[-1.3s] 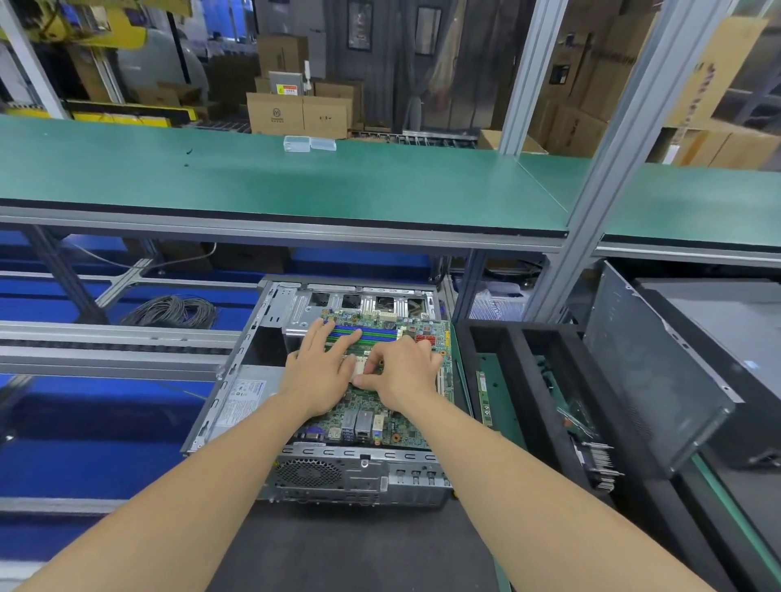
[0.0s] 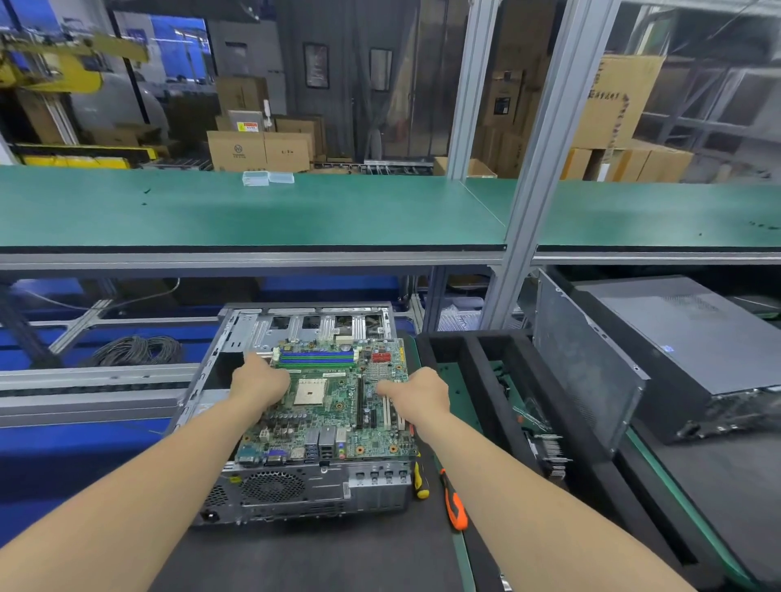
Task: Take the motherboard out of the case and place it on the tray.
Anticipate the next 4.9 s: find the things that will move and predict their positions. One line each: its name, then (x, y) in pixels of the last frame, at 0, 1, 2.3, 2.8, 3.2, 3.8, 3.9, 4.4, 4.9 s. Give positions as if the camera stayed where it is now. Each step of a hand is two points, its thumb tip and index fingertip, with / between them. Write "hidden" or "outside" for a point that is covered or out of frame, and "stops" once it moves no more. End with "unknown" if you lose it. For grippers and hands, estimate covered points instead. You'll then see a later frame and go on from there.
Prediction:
green motherboard: (327, 400) (455, 332) (476, 349) (468, 355) (470, 363) (451, 381) (451, 381) (453, 384) (449, 365)
left hand: (270, 378)/(247, 362) (393, 328)/(388, 320) (476, 313)/(471, 314) (472, 319)/(489, 332) (475, 320)/(487, 334) (447, 332)/(450, 339) (448, 332)/(447, 340) (437, 338)/(437, 346) (422, 377)/(425, 386)
right hand: (379, 383)/(411, 390) (497, 311)/(534, 293) (487, 327)/(491, 306) (470, 334)/(476, 320) (467, 340)/(473, 322) (440, 356)/(442, 339) (441, 356)/(442, 338) (441, 349)/(440, 333) (439, 373)/(439, 370)

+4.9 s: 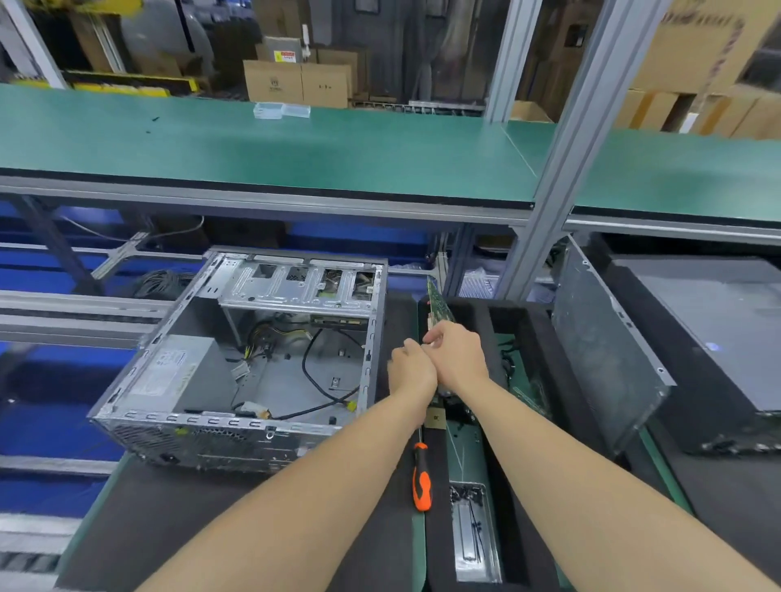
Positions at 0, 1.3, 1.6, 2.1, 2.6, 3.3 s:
green motherboard: (443, 336) (452, 354) (452, 354) (452, 354) hidden hidden
long orange-handled screwdriver: (421, 468) (419, 504) (389, 558) outside outside outside
small yellow-and-black screwdriver: hidden (407, 465) (389, 499) outside outside outside
left hand: (403, 347)/(410, 356) (406, 481)/(402, 453) (390, 514)/(403, 491) outside/(257, 562) outside outside
right hand: (424, 345)/(424, 341) (417, 489)/(425, 474) (392, 549)/(391, 528) outside outside outside

